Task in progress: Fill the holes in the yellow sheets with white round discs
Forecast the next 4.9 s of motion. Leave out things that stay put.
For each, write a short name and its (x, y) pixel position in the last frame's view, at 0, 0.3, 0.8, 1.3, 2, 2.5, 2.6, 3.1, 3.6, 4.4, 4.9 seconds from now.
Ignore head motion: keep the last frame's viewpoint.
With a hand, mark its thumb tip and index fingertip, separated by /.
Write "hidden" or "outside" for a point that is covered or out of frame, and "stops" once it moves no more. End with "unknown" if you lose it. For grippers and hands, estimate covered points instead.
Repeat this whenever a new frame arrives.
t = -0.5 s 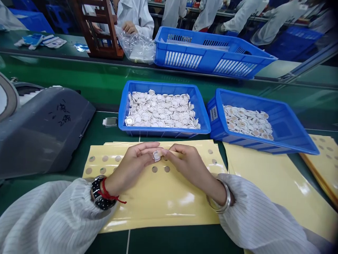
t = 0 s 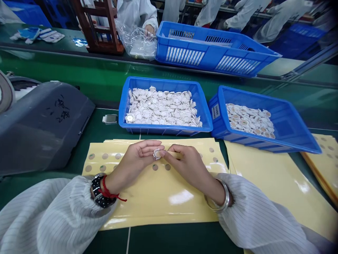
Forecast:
small knife with cream handle: (175, 154) (173, 154) (173, 154) (171, 154) (176, 147) (185, 146) (229, 119) (175, 170) (172, 165) stops
white round disc: (157, 154) (158, 154) (157, 154) (157, 155) (157, 154) (172, 141) (213, 110) hidden hidden hidden hidden
left hand: (165, 155)/(162, 144) (166, 155)/(163, 145) (166, 155)/(163, 145) (164, 155)/(162, 145) (163, 154)/(158, 137) (162, 154)/(160, 139) (163, 155)/(162, 145) (160, 122)/(162, 102) (160, 116)/(167, 104) (165, 79)/(160, 80) (163, 82)/(157, 83)
right hand: (161, 152)/(166, 162) (160, 152)/(164, 161) (160, 152)/(164, 161) (158, 153)/(164, 161) (167, 147)/(173, 149) (177, 140)/(175, 140) (214, 119)/(212, 115) (172, 188)/(170, 172) (167, 178)/(168, 163) (165, 177)/(166, 163) (166, 178)/(166, 165)

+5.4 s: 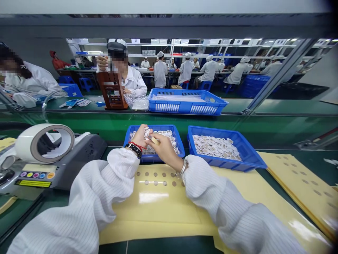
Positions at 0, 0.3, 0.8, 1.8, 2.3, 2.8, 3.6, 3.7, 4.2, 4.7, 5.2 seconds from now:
small knife with cream handle: (155, 140) (160, 139) (163, 127) (191, 178) (196, 182) (181, 171) (180, 172) (180, 172) (181, 171) (179, 172) (187, 174)
handful of white round discs: (147, 133) (144, 136) (149, 137) (155, 177) (157, 178) (157, 178) (157, 178) (157, 178) (157, 178) (158, 179) (156, 177)
left hand: (148, 122)/(153, 128) (145, 125)/(149, 127) (151, 127)/(153, 129) (164, 166)/(165, 175) (166, 168)/(168, 174) (167, 169)/(168, 175) (167, 169)/(168, 174) (167, 169)/(168, 174) (168, 169)/(168, 175) (170, 171)/(169, 177) (161, 163)/(168, 168)
right hand: (146, 140)/(149, 142) (151, 136)/(153, 142) (154, 127)/(156, 132) (188, 174)/(191, 179) (184, 183)/(192, 182) (170, 168)/(178, 172) (169, 169)/(177, 173) (169, 169)/(177, 173) (169, 169)/(177, 173) (172, 166)/(173, 168) (189, 172)/(190, 174)

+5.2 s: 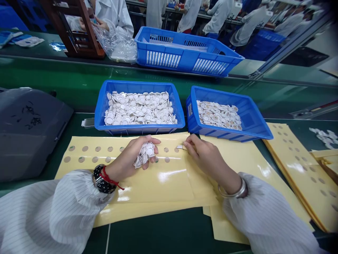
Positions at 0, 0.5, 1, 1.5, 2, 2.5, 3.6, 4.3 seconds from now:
small knife with cream handle: (183, 147) (188, 147) (184, 148) (176, 147) (171, 148) (170, 148) (171, 148) (230, 122)
left hand: (152, 136)/(160, 142) (155, 141)/(160, 142) (158, 145)/(159, 143) (155, 138)/(161, 145) (158, 140)/(163, 148) (157, 140)/(163, 150) (157, 141)/(165, 146) (158, 146)/(159, 153)
right hand: (185, 144)/(186, 146) (177, 150)/(187, 147) (171, 146)/(184, 148) (162, 143)/(174, 147) (155, 147)/(168, 148) (154, 147)/(168, 149) (157, 145)/(170, 147) (205, 120)/(214, 112)

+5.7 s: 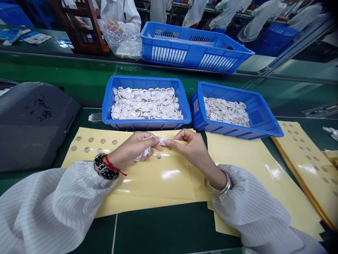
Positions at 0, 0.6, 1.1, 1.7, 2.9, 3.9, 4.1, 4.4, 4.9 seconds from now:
small knife with cream handle: (181, 143) (180, 142) (179, 142) (179, 143) (250, 101) (180, 142) (180, 139) (173, 138) (172, 137)
left hand: (162, 138)/(162, 147) (162, 139)/(163, 149) (162, 139)/(163, 147) (162, 139)/(162, 146) (160, 139)/(159, 140) (156, 135)/(160, 140) (156, 135)/(161, 141) stops
right hand: (165, 140)/(176, 143) (164, 140)/(174, 142) (164, 140)/(174, 142) (164, 139)/(175, 143) (237, 103)/(243, 86) (168, 145)/(178, 142) (168, 138)/(178, 140) (160, 135)/(170, 138) (159, 135)/(169, 138)

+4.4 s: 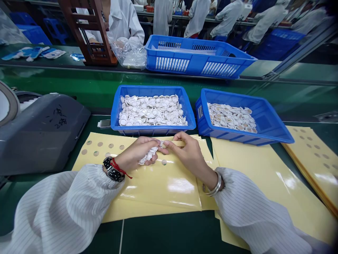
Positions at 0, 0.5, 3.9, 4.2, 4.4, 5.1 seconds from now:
small knife with cream handle: (178, 143) (177, 143) hidden (172, 148) (178, 148) (180, 152)
handful of white round discs: (148, 155) (148, 155) hidden (137, 157) (142, 156) (137, 157)

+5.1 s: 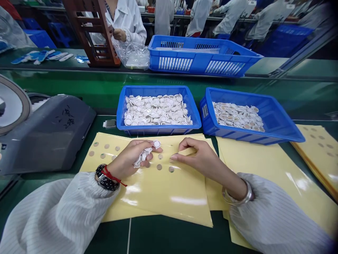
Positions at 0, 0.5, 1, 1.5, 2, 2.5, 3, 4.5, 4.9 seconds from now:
small knife with cream handle: (186, 151) (174, 146) (174, 145) (173, 145) (173, 146) (172, 143) (211, 136) (179, 151) (179, 151)
left hand: (156, 143)/(160, 146) (157, 144)/(160, 149) (158, 144)/(161, 150) (157, 145)/(161, 149) (157, 144)/(161, 148) (160, 145)/(164, 151) (157, 142)/(162, 144) (163, 150)/(163, 149) (162, 149)/(164, 150)
right hand: (170, 157)/(181, 155) (160, 142)/(169, 146) (160, 142)/(168, 146) (160, 142)/(169, 145) (159, 143)/(169, 146) (160, 145)/(164, 140) (205, 135)/(203, 128) (165, 149)/(174, 151) (165, 149)/(174, 152)

